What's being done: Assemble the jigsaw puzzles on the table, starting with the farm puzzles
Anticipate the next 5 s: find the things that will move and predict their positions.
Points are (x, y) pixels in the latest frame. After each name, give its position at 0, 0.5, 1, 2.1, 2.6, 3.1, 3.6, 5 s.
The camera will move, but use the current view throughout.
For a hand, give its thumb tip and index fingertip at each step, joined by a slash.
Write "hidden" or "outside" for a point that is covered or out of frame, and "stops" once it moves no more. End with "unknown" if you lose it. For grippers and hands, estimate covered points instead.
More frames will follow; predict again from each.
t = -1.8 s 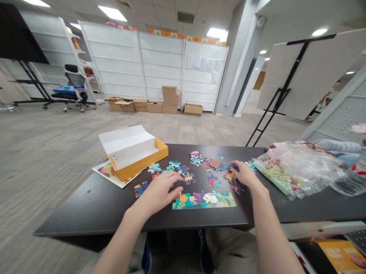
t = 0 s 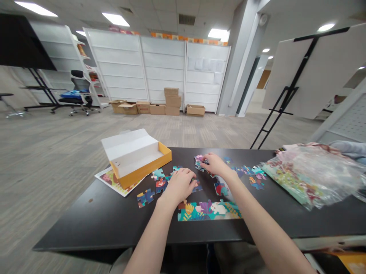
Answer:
light blue leaf-pattern corner puzzle piece: (199, 165) (197, 164) (196, 163) (198, 165) (196, 162) (199, 163) (198, 168) (163, 213)
left hand: (195, 180)/(196, 179) (192, 180)/(193, 179) (188, 181)/(189, 180) (187, 183)/(188, 182) (193, 186)/(189, 182) (193, 186)/(191, 181) (190, 183)/(189, 178) (145, 201)/(147, 193)
right hand: (203, 163)/(203, 161) (196, 166)/(189, 161) (193, 170)/(190, 159) (210, 159)/(213, 160) (190, 166)/(200, 163) (196, 168)/(200, 161) (198, 163)/(196, 163) (204, 183)/(205, 183)

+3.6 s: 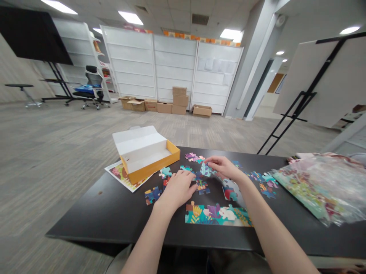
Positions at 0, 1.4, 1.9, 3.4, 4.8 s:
light blue leaf-pattern corner puzzle piece: (206, 170) (169, 213) (169, 213) (171, 214) (168, 218)
light blue and teal edge puzzle piece: hidden (211, 170) (211, 170) (191, 195) (179, 214)
left hand: (198, 185)/(197, 180) (153, 199)/(155, 191) (150, 197)/(150, 188) (171, 210)/(173, 205) (170, 207)/(174, 204)
right hand: (207, 165)/(204, 164) (213, 186)/(213, 186) (218, 172)/(218, 175) (197, 193)/(199, 191) (187, 213)/(180, 210)

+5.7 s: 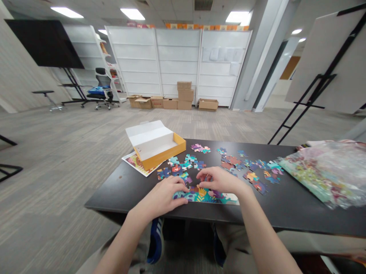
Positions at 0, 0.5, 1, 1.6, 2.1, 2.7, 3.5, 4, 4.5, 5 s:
navy puzzle piece with orange spot: hidden hidden hidden hidden hidden hidden (234, 162) (228, 160) (229, 162) (220, 165)
left hand: (187, 201)/(189, 194) (185, 199)/(187, 193) (179, 197)/(181, 186) (183, 184)/(183, 182) (190, 177)/(190, 174) (207, 178)/(206, 179) (211, 181)/(212, 175) (213, 183)/(213, 176) (212, 172)/(211, 171) (215, 169)/(212, 162)
right hand: (200, 185)/(198, 182) (200, 186)/(197, 183) (199, 188)/(196, 184) (209, 174)/(206, 174) (244, 160)/(240, 161) (232, 164)/(232, 162) (256, 164)/(256, 164) (227, 161)/(233, 153) (229, 167)/(227, 159) (222, 173)/(219, 161)

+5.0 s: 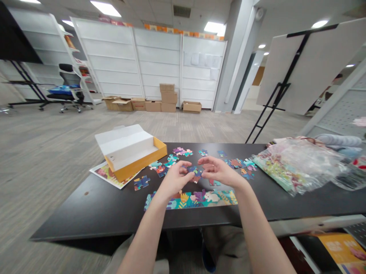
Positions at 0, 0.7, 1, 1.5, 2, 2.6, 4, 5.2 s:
navy puzzle piece with orange spot: (200, 168) (216, 164) (215, 163) (213, 161) (212, 155) stops
left hand: (196, 173)/(193, 166) (185, 177)/(181, 174) (186, 175)/(180, 175) (188, 178)/(186, 176) stops
right hand: (202, 176)/(199, 164) (219, 166)/(220, 163) (216, 166)/(218, 162) (216, 164)/(214, 163) (222, 161)/(216, 158) (222, 163)/(217, 159) (229, 165)/(230, 160) (230, 163)/(231, 161)

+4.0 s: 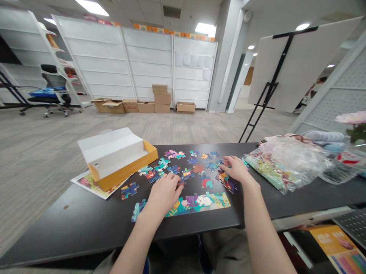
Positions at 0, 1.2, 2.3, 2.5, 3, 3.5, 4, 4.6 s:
left hand: (181, 185)/(180, 184) (180, 183)/(179, 183) (180, 184)/(180, 184) (180, 185)/(179, 184) (183, 183)/(183, 182) (186, 182)/(186, 180) (196, 181)/(195, 172) (195, 176)/(190, 164)
right hand: (222, 166)/(223, 160) (223, 164)/(224, 162) (229, 152)/(230, 152) (228, 151)/(229, 151) (228, 161)/(227, 160) (220, 165)/(221, 159) (215, 162)/(216, 159) (230, 163)/(232, 164)

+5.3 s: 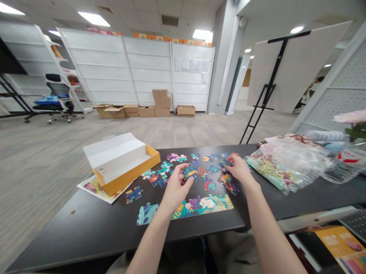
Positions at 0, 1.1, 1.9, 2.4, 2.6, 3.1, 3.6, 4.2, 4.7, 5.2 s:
dark blue puzzle piece with yellow markings: (190, 173) (187, 172) (174, 170) (170, 170) (172, 169) (174, 167) (174, 167) (176, 168) (171, 165) (172, 165)
dark blue and teal edge puzzle piece: (229, 162) (198, 170) (188, 171) (183, 169) (185, 169) (187, 167) (186, 167) (190, 167) (183, 165) (185, 165)
orange and yellow puzzle piece: (225, 178) (225, 178) (225, 178) (224, 178) (225, 177) (238, 182) (250, 184) (256, 186) (262, 188) (262, 188)
left hand: (195, 177)/(189, 166) (194, 174)/(186, 166) (180, 170)/(176, 168) (175, 170)/(170, 167) (178, 169)/(173, 166) (179, 167)/(174, 164) (179, 167)/(174, 164) (183, 168)/(178, 164) (177, 165)/(171, 162) (177, 165)/(172, 162)
right hand: (226, 166)/(226, 162) (201, 172)/(200, 170) (209, 163)/(208, 162) (223, 178)/(222, 171) (224, 185)/(222, 176) (241, 190)/(234, 182) (252, 191)/(248, 184) (252, 182)/(250, 177) (201, 165)/(204, 157) (201, 174)/(199, 166)

